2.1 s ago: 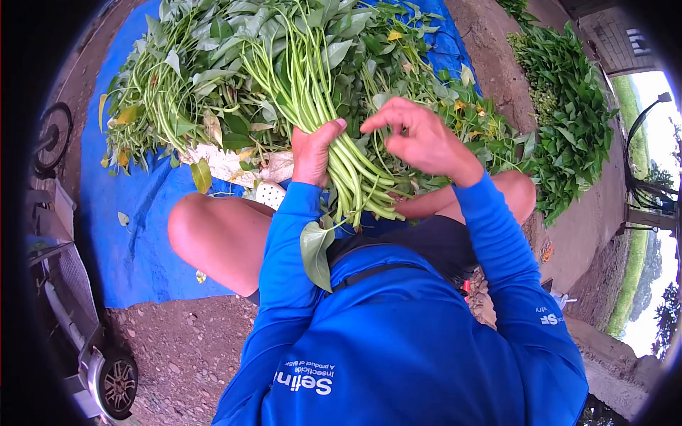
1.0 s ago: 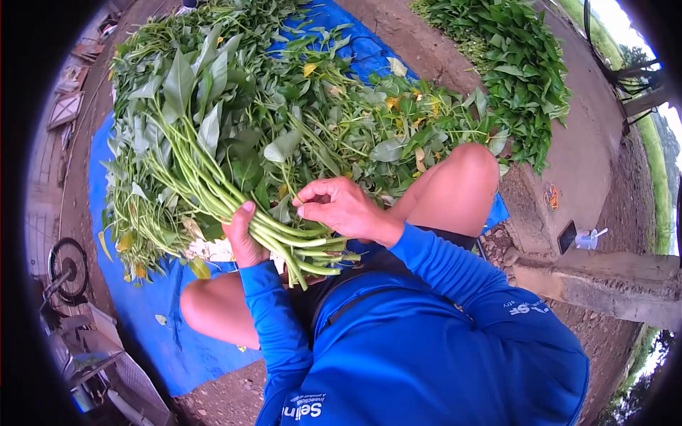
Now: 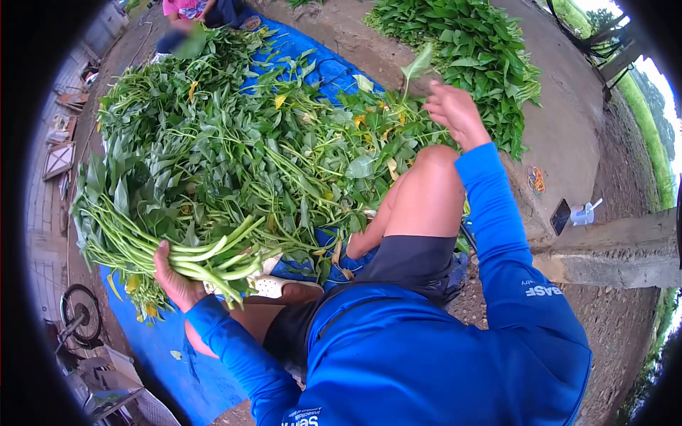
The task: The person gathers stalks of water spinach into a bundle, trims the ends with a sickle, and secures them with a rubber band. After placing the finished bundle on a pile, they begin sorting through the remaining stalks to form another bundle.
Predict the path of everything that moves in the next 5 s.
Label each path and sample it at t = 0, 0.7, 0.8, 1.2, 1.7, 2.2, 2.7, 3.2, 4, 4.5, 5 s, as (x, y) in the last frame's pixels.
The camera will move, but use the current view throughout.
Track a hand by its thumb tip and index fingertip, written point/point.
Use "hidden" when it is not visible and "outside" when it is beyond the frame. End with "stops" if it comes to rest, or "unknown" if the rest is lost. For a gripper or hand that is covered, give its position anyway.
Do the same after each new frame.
bundle of water spinach: (144, 247) (219, 103) (245, 99) (342, 139) (298, 242) (296, 263) (309, 264) (312, 263) (336, 261) (340, 262) (342, 260)
left hand: (159, 243)/(164, 241) (167, 141)/(172, 98) (198, 130)/(205, 95) (285, 154)/(308, 110) (290, 260)/(284, 236) (285, 281)/(269, 267) (306, 262)/(294, 256) (268, 216)/(257, 218) (340, 243)/(333, 256) (347, 242)/(345, 244) (345, 243)/(351, 243)
right hand: (433, 85)/(430, 88) (456, 185)/(451, 182) (448, 192)/(443, 187) (387, 23)/(343, 22) (286, 239)/(287, 229) (318, 269)/(307, 251) (328, 277)/(310, 258) (334, 260)/(333, 257) (347, 262)/(332, 242) (362, 285)/(341, 262) (358, 278)/(339, 260)

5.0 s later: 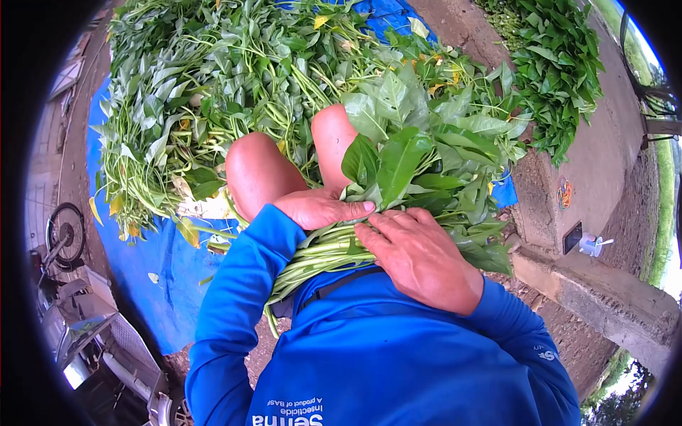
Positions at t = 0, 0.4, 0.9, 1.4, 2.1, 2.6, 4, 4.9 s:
bundle of water spinach: (368, 226) (336, 197) (342, 216) (353, 215) (351, 212) (367, 203) (334, 233) (340, 211)
left hand: (378, 207)/(377, 203) (338, 168)/(326, 152) (322, 185)/(335, 128) (326, 192)/(337, 145) (340, 216)/(327, 172) (338, 206)/(328, 178) (280, 293)/(256, 246) (255, 240)/(253, 205)
right hand: (384, 255)/(367, 226) (363, 223)/(338, 189) (381, 252)/(361, 227) (316, 165)/(308, 100) (377, 172)/(352, 161) (433, 173)/(402, 128) (297, 290)/(281, 239) (306, 231)/(285, 198)

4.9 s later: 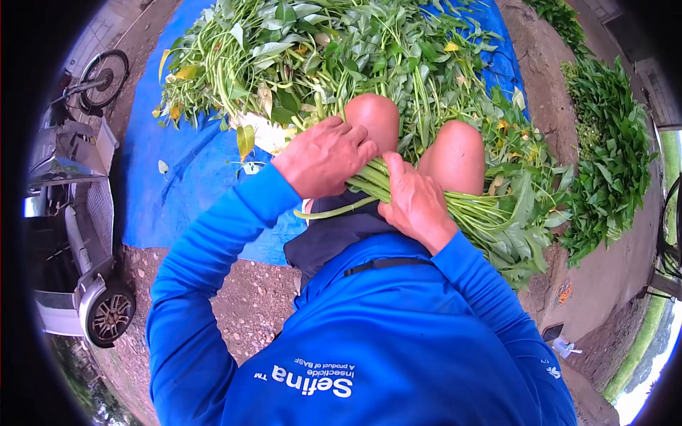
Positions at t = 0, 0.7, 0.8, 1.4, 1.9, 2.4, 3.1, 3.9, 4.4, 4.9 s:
bundle of water spinach: (432, 200) (446, 167) (459, 165) (542, 152) hidden (414, 233) (415, 232) (413, 228) (415, 232) (405, 235)
left hand: (338, 181)/(364, 150) (411, 131)/(419, 137) (409, 124)/(418, 123) outside unknown
right hand: (386, 201)/(392, 163) (427, 180)/(409, 127) (442, 178)/(424, 129) (523, 146)/(526, 98) unknown

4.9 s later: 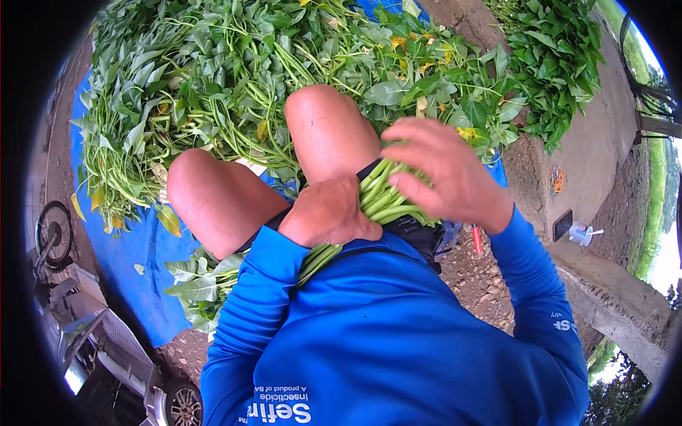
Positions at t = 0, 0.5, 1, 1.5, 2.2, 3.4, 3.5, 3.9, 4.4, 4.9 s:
bundle of water spinach: (325, 236) (332, 237) (325, 231) (324, 224) (290, 209) (246, 214) (248, 204) (262, 190) (177, 241) hidden
sickle with black and red handle: (476, 234) (476, 234) (476, 234) (476, 234) (476, 234) (476, 234) (476, 234) (476, 234) (476, 214) (476, 205)
left hand: (368, 235)/(345, 196) (374, 233)/(351, 194) (382, 228)/(379, 190) (381, 219)/(370, 182) (325, 223)/(330, 178) (187, 148)/(175, 151) (211, 146)/(191, 148) (341, 204)/(199, 73) (207, 204)/(198, 147) unknown
right hand: (395, 183)/(394, 152) (398, 177)/(385, 160) (386, 186)/(376, 138) (372, 145)/(353, 107) (276, 104)/(328, 12) (209, 97)/outside (210, 85)/outside (234, 74)/outside unknown

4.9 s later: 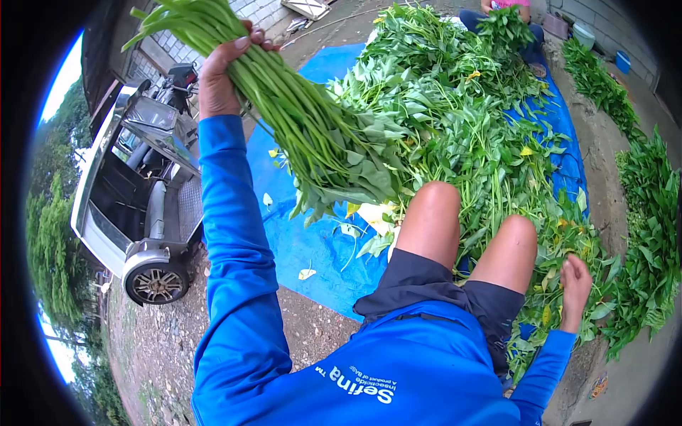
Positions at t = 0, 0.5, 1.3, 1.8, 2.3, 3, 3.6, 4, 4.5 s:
bundle of water spinach: (282, 101) (486, 271) (525, 269) (524, 263) (535, 267) (525, 272) (525, 258) (525, 269) (512, 267)
sickle with black and red handle: (537, 367) (532, 372) (561, 379) (576, 364) (572, 355) (558, 334) (547, 332) (534, 364) (527, 365)
left hand: (239, 45)/(251, 25) (488, 280)/(493, 270) (530, 276)/(533, 270) (532, 274)/(534, 267) (547, 281)/(546, 275) (543, 288)/(545, 283) (538, 272)/(550, 255) (538, 274)/(540, 267) (529, 273)/(538, 261)
right hand: (567, 264)/(570, 257) (535, 370)/(537, 370) (562, 386)/(565, 382) (580, 383)/(574, 381) (569, 364)/(566, 359) (562, 351)/(565, 339) (545, 346)/(552, 339) (524, 370)/(533, 372) (542, 290)/(542, 279)

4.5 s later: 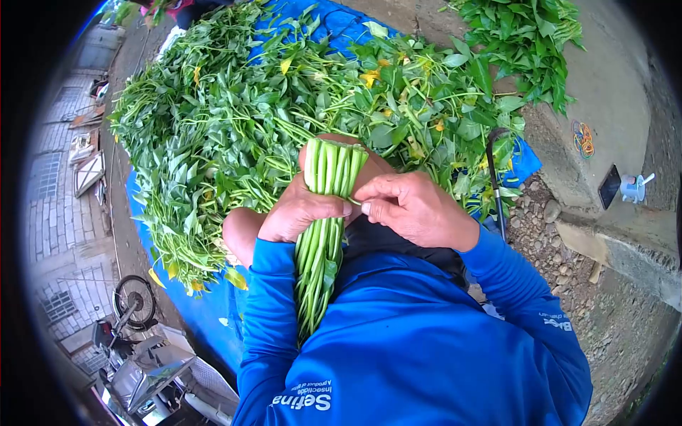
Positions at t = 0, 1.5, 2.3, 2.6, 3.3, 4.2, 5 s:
bundle of water spinach: (323, 229) (121, 326) (269, 290) (262, 289) (274, 281) (250, 292) (235, 297)
left hand: (344, 212)/(348, 178) (119, 295)/(88, 265) (270, 276)/(287, 245) (263, 271)/(286, 241) (283, 274)/(299, 237) (252, 273)/(259, 245) (225, 286)/(239, 245)

